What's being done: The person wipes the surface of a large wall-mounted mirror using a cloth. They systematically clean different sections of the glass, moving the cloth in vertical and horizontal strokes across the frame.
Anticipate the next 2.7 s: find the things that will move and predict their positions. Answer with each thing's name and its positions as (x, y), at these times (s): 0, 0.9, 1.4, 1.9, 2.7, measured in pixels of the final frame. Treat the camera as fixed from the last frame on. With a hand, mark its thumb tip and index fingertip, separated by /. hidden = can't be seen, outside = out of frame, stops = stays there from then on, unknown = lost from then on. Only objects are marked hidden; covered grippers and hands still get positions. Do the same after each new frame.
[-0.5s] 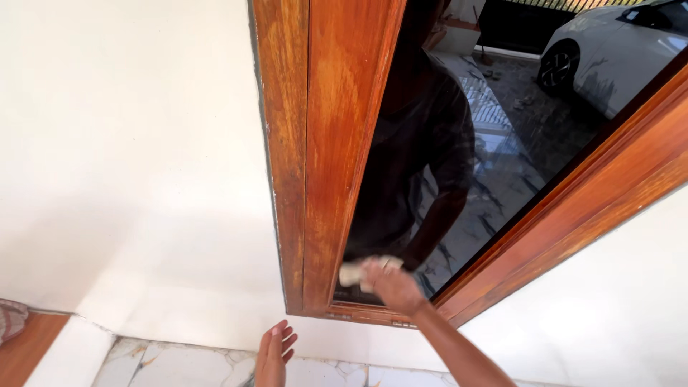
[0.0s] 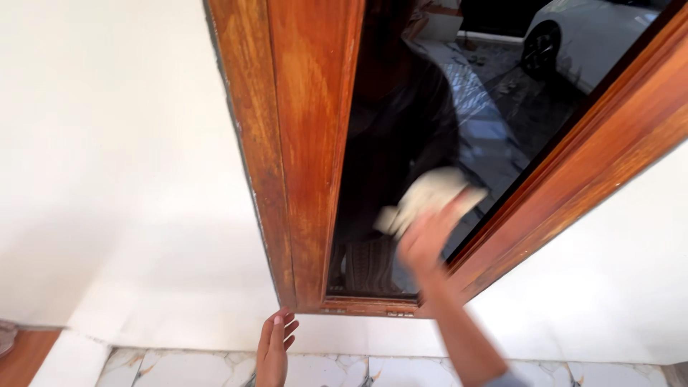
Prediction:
cream wiping cloth: (432, 200) (505, 173) (442, 229) (367, 238) (392, 161)
left hand: (276, 318)/(286, 309) (289, 298)/(302, 291) (335, 297)/(315, 259) (336, 286)/(313, 249) (336, 281)/(313, 245)
right hand: (417, 213)/(434, 195) (476, 193)/(503, 173) (416, 240)/(443, 221) (345, 253)/(343, 236) (375, 186)/(395, 158)

